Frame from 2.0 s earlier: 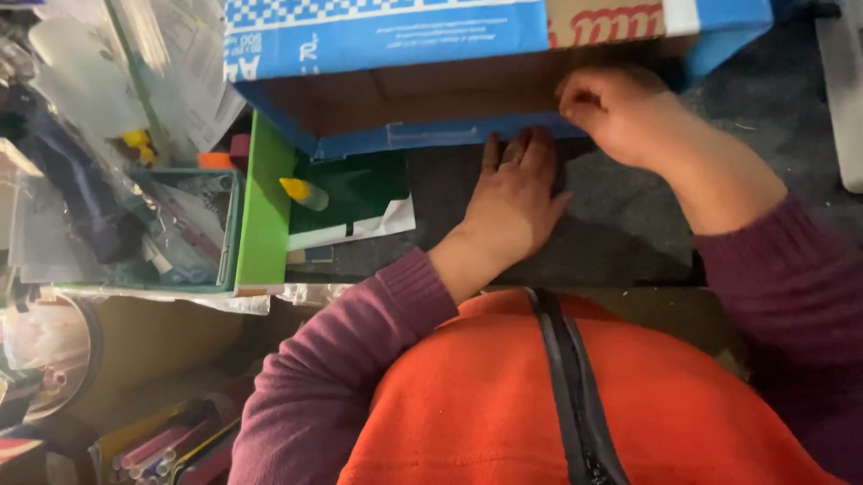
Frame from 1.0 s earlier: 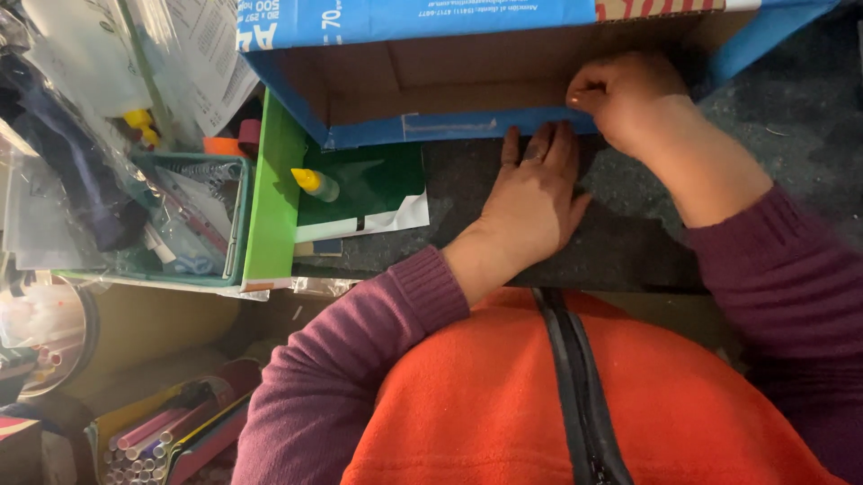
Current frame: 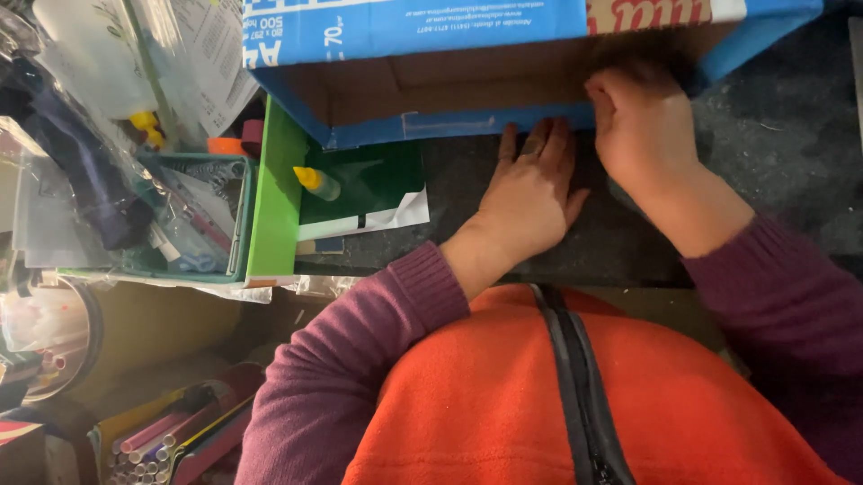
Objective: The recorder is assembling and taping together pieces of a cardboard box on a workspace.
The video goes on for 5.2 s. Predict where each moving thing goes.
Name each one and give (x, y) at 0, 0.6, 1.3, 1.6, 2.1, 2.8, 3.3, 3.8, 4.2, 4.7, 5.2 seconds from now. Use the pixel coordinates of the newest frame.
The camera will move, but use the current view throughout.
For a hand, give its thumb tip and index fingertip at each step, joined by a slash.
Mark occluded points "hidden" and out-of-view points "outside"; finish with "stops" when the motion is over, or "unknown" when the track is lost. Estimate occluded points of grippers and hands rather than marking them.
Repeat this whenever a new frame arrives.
cardboard box wrapped in blue paper: (512, 57) (512, 57) (512, 57) (512, 57) (512, 57) (517, 43) (613, 43) (632, 125) (617, 109) (583, 112) (579, 118)
left hand: (583, 197)/(569, 140) (574, 197)/(557, 90) (578, 201)/(556, 96) (577, 201)/(554, 96) (579, 202)/(553, 101) (590, 181)/(562, 90) (533, 53)/(553, 23) (584, 57)/(617, 54) (575, 77)/(598, 83) (542, 72)/(570, 78) (538, 67)/(567, 77)
right hand: (593, 95)/(591, 91) (580, 132)/(574, 121) (586, 141)/(570, 95) (586, 144)/(580, 99) (594, 146)/(589, 106) (816, 28)/outside (757, 239)/(862, 60) (770, 239)/(765, 182) (657, 169)/(646, 152) (646, 105)/(649, 90) (606, 153)/(640, 99)

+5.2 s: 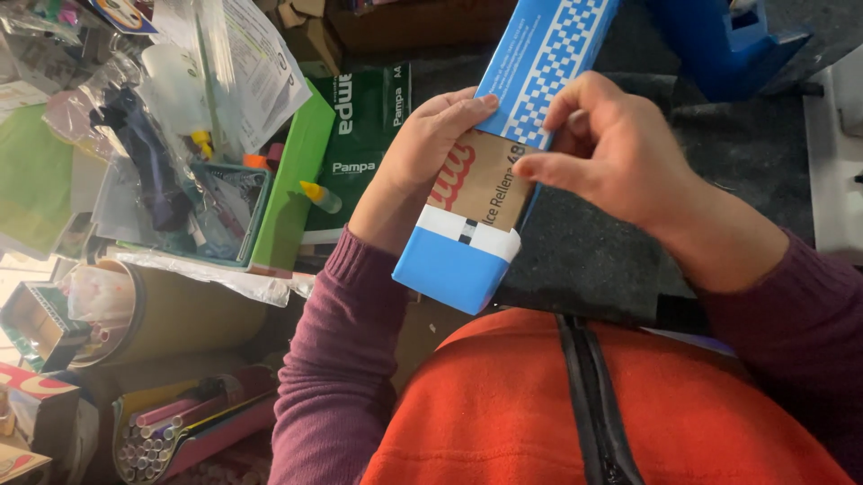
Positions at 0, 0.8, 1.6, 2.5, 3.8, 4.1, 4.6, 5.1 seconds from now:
cardboard box wrapped in blue paper: (510, 135) (507, 145) (515, 141) (520, 134) (535, 120) stops
strip of clear tape: hidden hidden hidden hidden (779, 20) (792, 24) (800, 74) (789, 90)
left hand: (486, 98)/(513, 108) (436, 195)/(459, 202) (433, 210)/(455, 215) (423, 196)/(444, 206) (437, 240)/(457, 222) (435, 232)/(458, 213) (435, 225)/(458, 204) (434, 230)/(458, 205)
right hand: (530, 162)/(557, 125) (610, 192)/(614, 185) (695, 192)/(695, 182) (648, 215)/(648, 199) (808, 18)/(810, 24) outside/(857, 3) (847, 47)/(833, 50) (815, 78)/(811, 74)

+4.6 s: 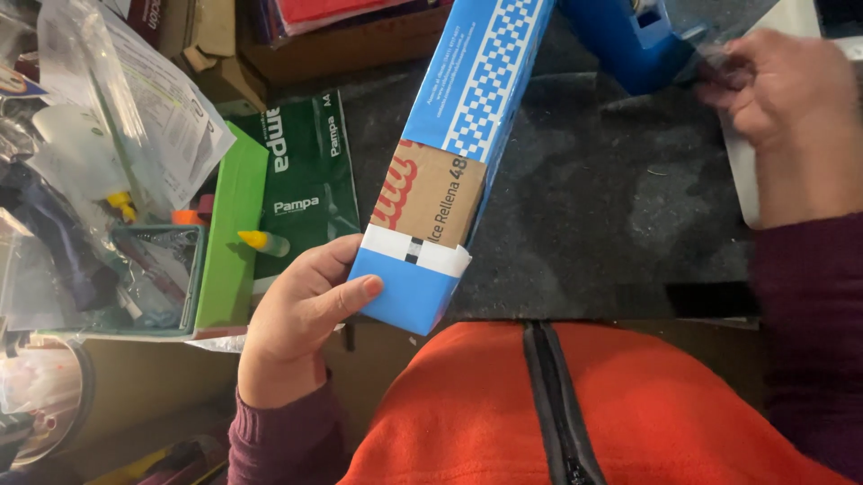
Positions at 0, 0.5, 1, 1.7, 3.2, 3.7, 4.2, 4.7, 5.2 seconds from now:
cardboard box wrapped in blue paper: (456, 151) (457, 157) (449, 158) (429, 184) (429, 184) (429, 184) (429, 184) (429, 184) (436, 184)
strip of clear tape: (711, 62) (705, 76) (692, 78) (556, 215) (435, 244) stops
left hand: (377, 280)/(401, 248) (377, 285)/(402, 249) (382, 283)/(406, 244) (494, 291)/(465, 229) (384, 236)/(376, 247) (386, 237)/(380, 240) (384, 236)/(371, 240) (388, 238)/(378, 241) (402, 238)/(383, 243)
right hand: (747, 32)/(736, 36) (725, 62)/(721, 59) (704, 71)/(707, 71) (624, 205)/(624, 217) (485, 251)/(492, 232) (490, 247)/(494, 235) (486, 251)/(492, 228) (489, 250)/(495, 230) (479, 255)/(502, 230)

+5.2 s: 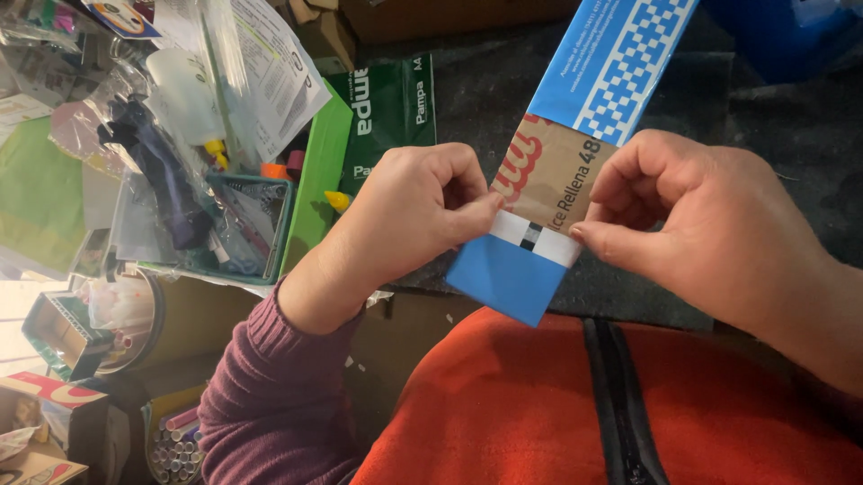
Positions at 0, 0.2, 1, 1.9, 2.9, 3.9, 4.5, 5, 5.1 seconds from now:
cardboard box wrapped in blue paper: (572, 141) (571, 139) (581, 140) (585, 134) (610, 142) (588, 153) (597, 159) (595, 192) (610, 177)
left hand: (498, 202)/(475, 206) (500, 201)/(472, 210) (497, 196)/(479, 187) (553, 309)/(520, 188) (556, 287)/(554, 183) (440, 200)/(451, 149) (512, 292)/(510, 190) (552, 332)/(567, 236) (557, 318)/(571, 224)
right hand: (576, 232)/(605, 209) (576, 232)/(603, 210) (597, 229)/(627, 219) (621, 225)/(597, 184) (640, 207)/(636, 180) (643, 221)/(644, 203) (652, 223)/(675, 193) (599, 212)/(586, 187) (586, 214)/(574, 195)

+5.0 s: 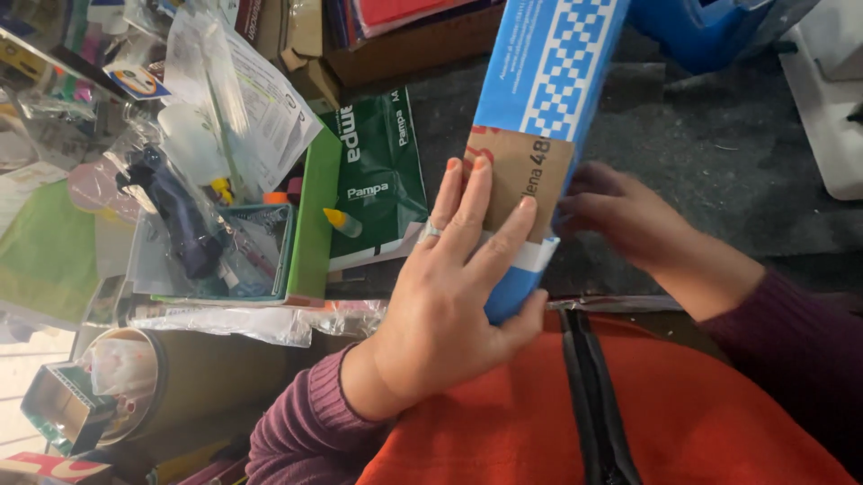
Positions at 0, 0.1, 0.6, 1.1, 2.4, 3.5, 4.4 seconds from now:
cardboard box wrapped in blue paper: (533, 141) (537, 131) (536, 125) (531, 115) (531, 119) (514, 131) (520, 131)
strip of clear tape: hidden hidden hidden (751, 4) (772, 45) (568, 104) (515, 126)
left hand: (533, 295)/(529, 202) (536, 283)/(533, 194) (539, 262)/(487, 147) (464, 205)/(458, 230) (464, 204)/(464, 223) (473, 145)/(489, 127) (481, 144)/(498, 139)
right hand: (566, 201)/(552, 182) (555, 204)/(543, 192) (801, 25)/(800, 25) outside (792, 42)/(794, 34) (575, 82)/(567, 100) (515, 103)/(524, 121)

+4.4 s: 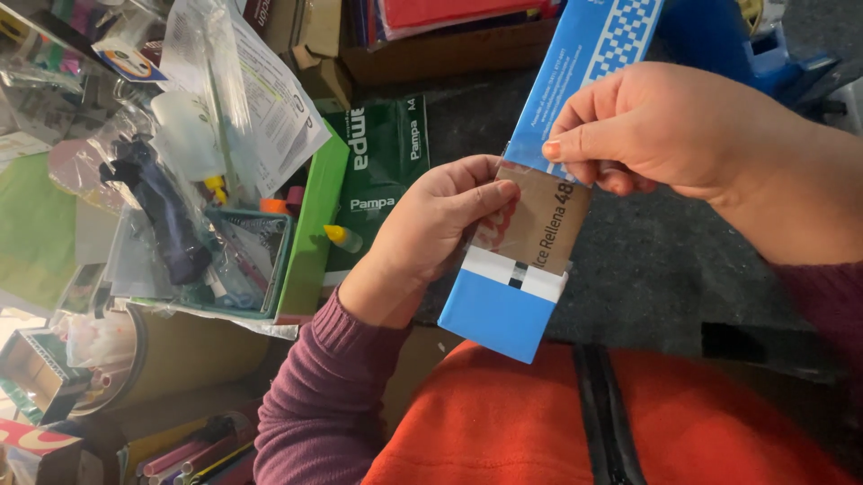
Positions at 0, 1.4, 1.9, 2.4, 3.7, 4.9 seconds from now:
left hand: (508, 182)/(525, 176) (514, 184)/(531, 171) (516, 185)/(533, 172) (517, 186)/(535, 175) (513, 149)/(528, 164) (532, 148)/(512, 180)
right hand: (550, 145)/(557, 164) (539, 153)/(565, 177) (543, 159)/(571, 179) (547, 164)/(577, 181) (596, 174)/(592, 186) (583, 165)/(579, 177)

